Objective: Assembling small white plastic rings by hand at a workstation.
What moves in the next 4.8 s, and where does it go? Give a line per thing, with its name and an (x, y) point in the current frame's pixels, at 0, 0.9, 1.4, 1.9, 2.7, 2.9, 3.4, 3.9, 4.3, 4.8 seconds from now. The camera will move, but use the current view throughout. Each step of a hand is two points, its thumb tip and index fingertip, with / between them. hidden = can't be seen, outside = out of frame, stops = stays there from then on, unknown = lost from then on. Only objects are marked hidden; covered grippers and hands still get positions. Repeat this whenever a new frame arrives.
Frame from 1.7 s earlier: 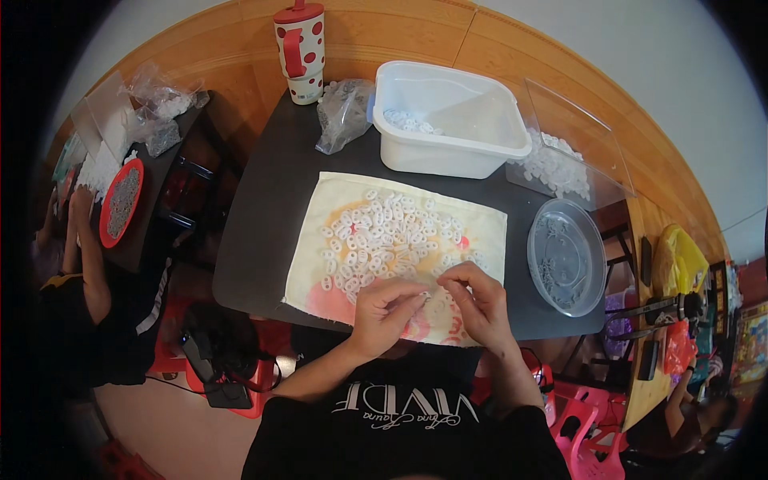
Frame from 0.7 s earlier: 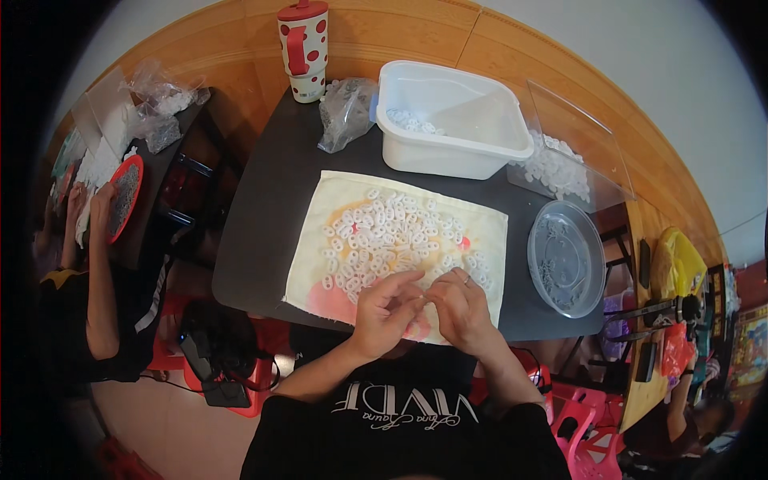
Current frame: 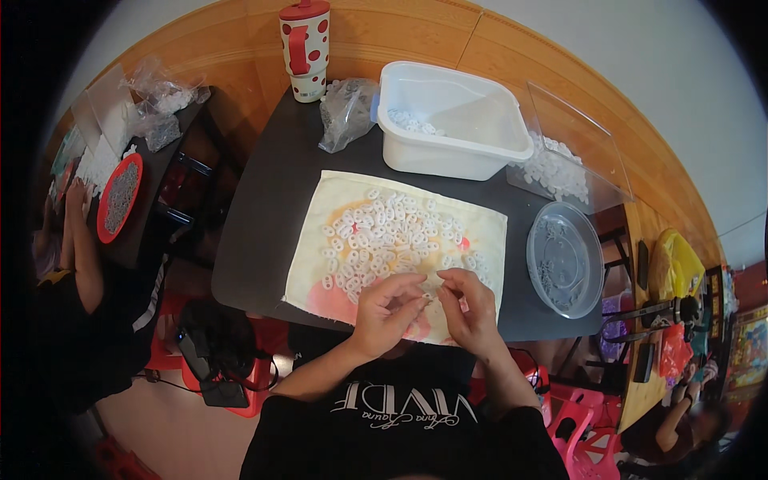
left hand: (421, 301)/(424, 276) (423, 306)/(426, 282) (421, 304)/(423, 283) (422, 303)/(427, 288) (422, 295)/(430, 291) (423, 302)/(428, 297) (411, 296)/(422, 283) (410, 299)/(423, 281) unknown
right hand: (443, 291)/(441, 275) (434, 296)/(433, 291) (437, 295)/(437, 292) (449, 292)/(453, 278) (444, 300)/(439, 279) (452, 298)/(450, 284) (432, 310)/(441, 311) (451, 294)/(453, 286) (436, 291)/(436, 283) (436, 294)/(436, 287)

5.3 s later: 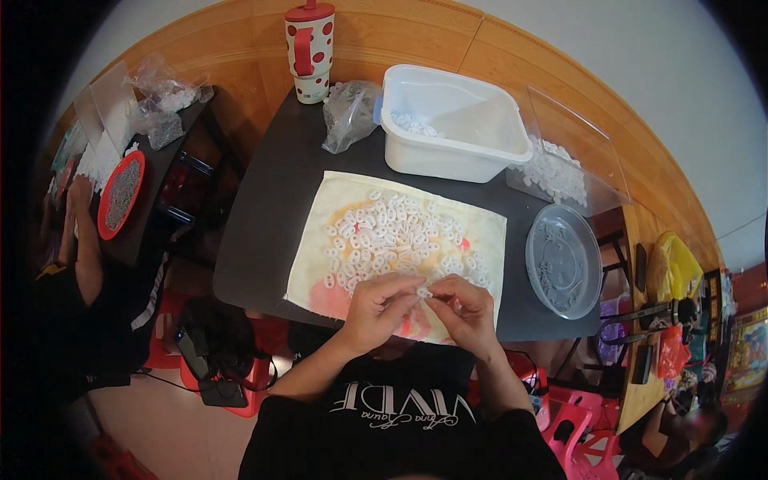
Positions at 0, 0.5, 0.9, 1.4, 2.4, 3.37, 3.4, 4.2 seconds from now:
left hand: (412, 299)/(423, 279) (416, 305)/(423, 292) (412, 312)/(420, 300) (408, 318)/(420, 305) (416, 311)/(426, 292) (414, 316)/(425, 302) stops
right hand: (430, 302)/(432, 294) (434, 304)/(431, 299) (435, 313)/(428, 304) (434, 320)/(427, 312) (568, 214)/(572, 206) (438, 273)/(436, 265) (438, 277)/(436, 269) (466, 266)/(455, 254)

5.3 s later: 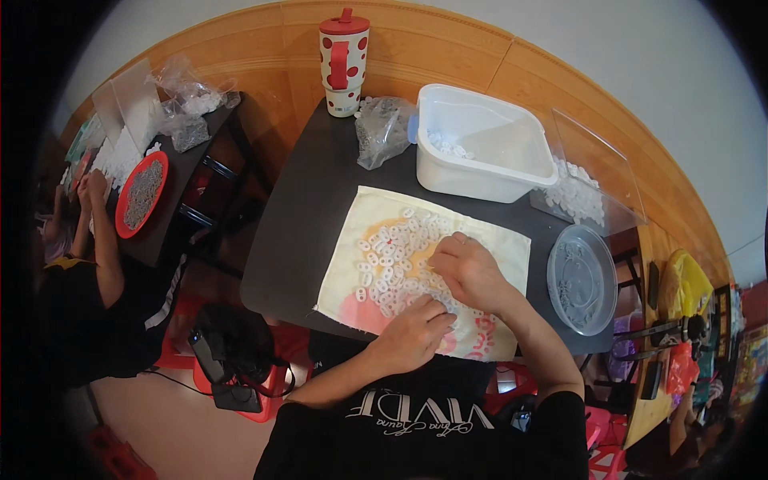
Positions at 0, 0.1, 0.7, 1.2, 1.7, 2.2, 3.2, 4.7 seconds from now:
left hand: (442, 332)/(454, 319) (442, 332)/(454, 319) (444, 332)/(453, 320) (443, 332)/(454, 318) (441, 323)/(448, 309) (449, 321)/(458, 312) (441, 320)/(450, 312) (446, 324)/(456, 299)
right hand: (443, 270)/(435, 263) (442, 267)/(432, 257) (464, 280)/(450, 271) (408, 244)/(412, 238) (466, 283)/(467, 282) (461, 321)/(462, 316) (582, 270)/(581, 263) (466, 318)/(465, 314)

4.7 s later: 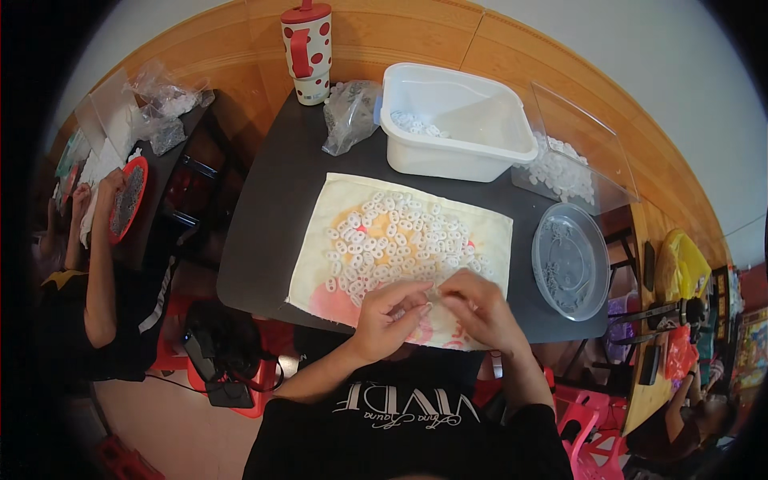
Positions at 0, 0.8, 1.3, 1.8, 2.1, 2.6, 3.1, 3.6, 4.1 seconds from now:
left hand: (423, 311)/(431, 285) (420, 308)/(429, 293) (420, 308)/(429, 293) (421, 310)/(430, 293) (421, 312)/(431, 292) (421, 306)/(429, 287) (421, 308)/(428, 285) (415, 307)/(433, 289) (424, 322)/(454, 280)
right hand: (442, 305)/(441, 300) (454, 312)/(454, 301) (464, 311)/(458, 300) (458, 309)/(445, 297) (460, 292)/(450, 283) (443, 298)/(437, 288) (437, 305)/(433, 294) (442, 313)/(434, 300) (442, 319)/(429, 307)

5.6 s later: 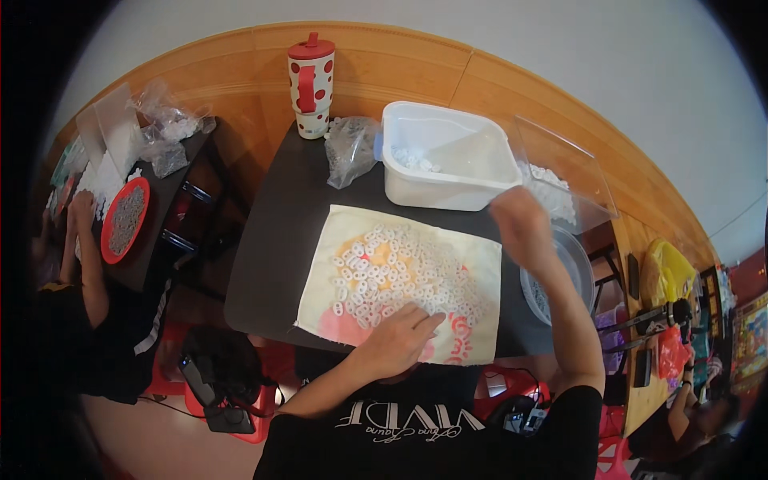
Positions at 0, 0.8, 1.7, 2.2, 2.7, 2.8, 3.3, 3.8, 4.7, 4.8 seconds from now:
cream towel with pink print: (402, 282) (402, 282) (402, 282) (406, 285) (417, 288) (418, 287) (415, 287) (419, 285) (407, 285) (406, 286)
pile of white plastic rings: (400, 272) (387, 272) (408, 268) (410, 269) (423, 273) (422, 275) (420, 276) (426, 272) (413, 269) (413, 269)
left hand: (428, 338)/(442, 316) (332, 298)/(332, 271) (348, 295)/(357, 277) (316, 276)/(306, 267) (360, 279)/(355, 276) (360, 282)/(358, 270) (351, 286)/(350, 264) (352, 290)/(354, 266) (311, 295)/(315, 272) (314, 302)/(321, 278)
right hand: (497, 211)/(497, 202) (409, 286)/(395, 268) (389, 338)/(370, 323) (413, 338)/(408, 323) (426, 334)/(421, 319) (427, 333)/(423, 318) stops

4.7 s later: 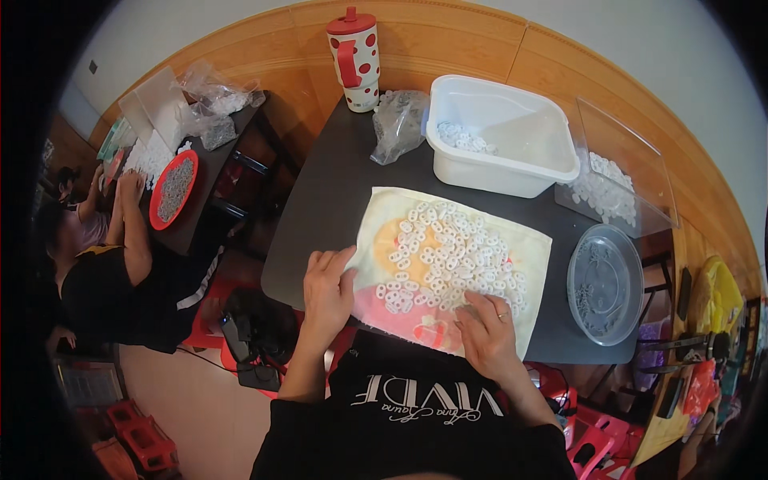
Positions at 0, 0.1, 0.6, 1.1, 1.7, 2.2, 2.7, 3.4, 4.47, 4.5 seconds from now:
pile of white plastic rings: (450, 257) (450, 257) (450, 257) (450, 257) (445, 250) (441, 271) (447, 263) stops
left hand: (347, 272)/(353, 249) (349, 279)/(357, 257) (371, 264)/(374, 241) (383, 199)/(390, 183) (371, 189)/(375, 183) (354, 235)/(363, 222) (371, 328)/(374, 315) (347, 320)/(365, 303) (355, 289)/(366, 277) (360, 289)/(373, 277)
right hand: (462, 326)/(462, 310) (463, 325)/(462, 310) (476, 321)/(474, 307) (535, 257)/(536, 239) (543, 238)/(542, 219) (545, 276)/(540, 255) (473, 357)/(478, 341) (455, 345)/(448, 333) (519, 320)/(515, 311) (516, 315)/(512, 306)

